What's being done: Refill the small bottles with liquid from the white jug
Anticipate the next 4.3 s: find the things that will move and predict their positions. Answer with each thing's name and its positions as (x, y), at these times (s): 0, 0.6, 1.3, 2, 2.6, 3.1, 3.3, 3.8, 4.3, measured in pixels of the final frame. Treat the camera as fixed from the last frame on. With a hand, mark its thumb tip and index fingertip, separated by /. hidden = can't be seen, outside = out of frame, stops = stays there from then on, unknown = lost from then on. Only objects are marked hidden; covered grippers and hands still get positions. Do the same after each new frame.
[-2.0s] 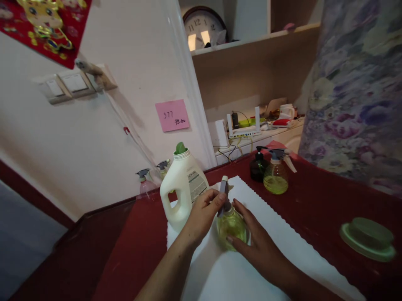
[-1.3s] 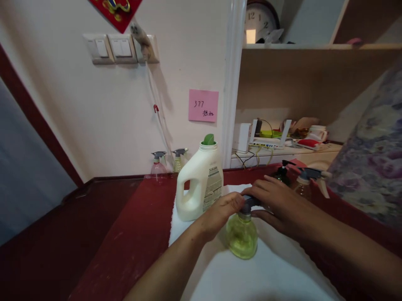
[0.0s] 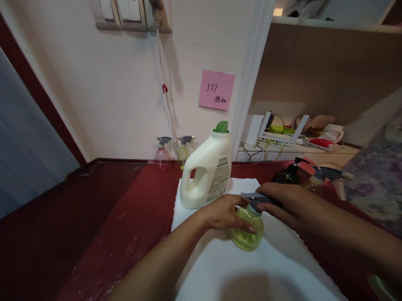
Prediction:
left hand: (261, 237)/(256, 221) (273, 233)/(255, 205) (274, 227)/(258, 207) (278, 229)/(255, 205) (276, 228)/(258, 205) (268, 219)/(262, 211) (270, 224)/(259, 207) (262, 220)/(261, 211) (268, 228)/(261, 211)
right hand: (256, 204)/(262, 209) (258, 204)/(264, 210) (259, 204)/(264, 209) (259, 204)/(265, 210) (259, 205)/(265, 210) (258, 204)/(264, 209) (259, 204)/(264, 209) (259, 204)/(264, 210) (274, 205)/(262, 178)

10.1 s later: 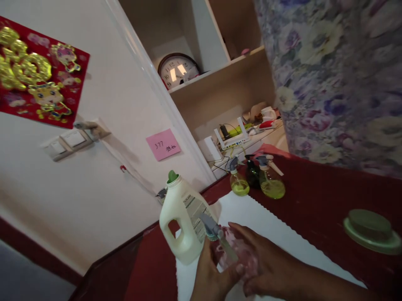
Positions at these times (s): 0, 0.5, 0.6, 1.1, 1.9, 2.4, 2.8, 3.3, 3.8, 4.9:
small pink bottle: (237, 255) (241, 246) (240, 246) (237, 248) (244, 238) (246, 234) (246, 236) (246, 237) (246, 236) (243, 234)
gray spray head with pale green trigger: (213, 228) (218, 223) (215, 223) (185, 223) (166, 265) outside outside (165, 299) stops
left hand: (242, 266)/(228, 229) (223, 229)/(217, 218) (220, 228)/(214, 217) (190, 215)/(185, 210) (157, 278)/(156, 260) outside outside/(152, 295) (176, 229)/(172, 218) (177, 218)/(175, 225) unknown
right hand: (248, 290)/(228, 224) (250, 282)/(232, 222) (250, 280)/(232, 221) (252, 282)/(233, 223) (247, 260)/(240, 215) (246, 252)/(243, 214) (247, 254)/(243, 214) (250, 257)/(243, 214) (247, 252)/(241, 215) (245, 252)/(238, 214)

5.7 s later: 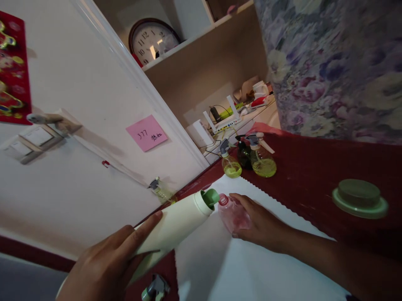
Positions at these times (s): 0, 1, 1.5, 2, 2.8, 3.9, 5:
white jug with green spout: (151, 240) (143, 237) (141, 237) stops
left hand: (137, 255)/(156, 217) (136, 257)/(161, 213) (131, 261)/(159, 214) (138, 262)/(161, 213) (126, 262)/(158, 214) (130, 259)/(161, 211) (130, 254)/(163, 211)

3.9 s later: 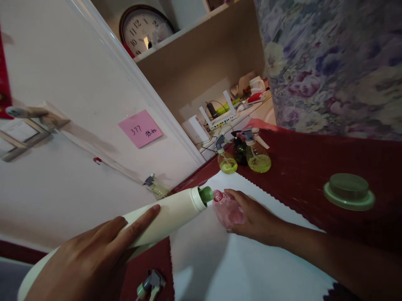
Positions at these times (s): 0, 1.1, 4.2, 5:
left hand: (121, 257)/(153, 209) (121, 253)/(155, 208) (120, 252)/(156, 206) (120, 248)/(154, 207)

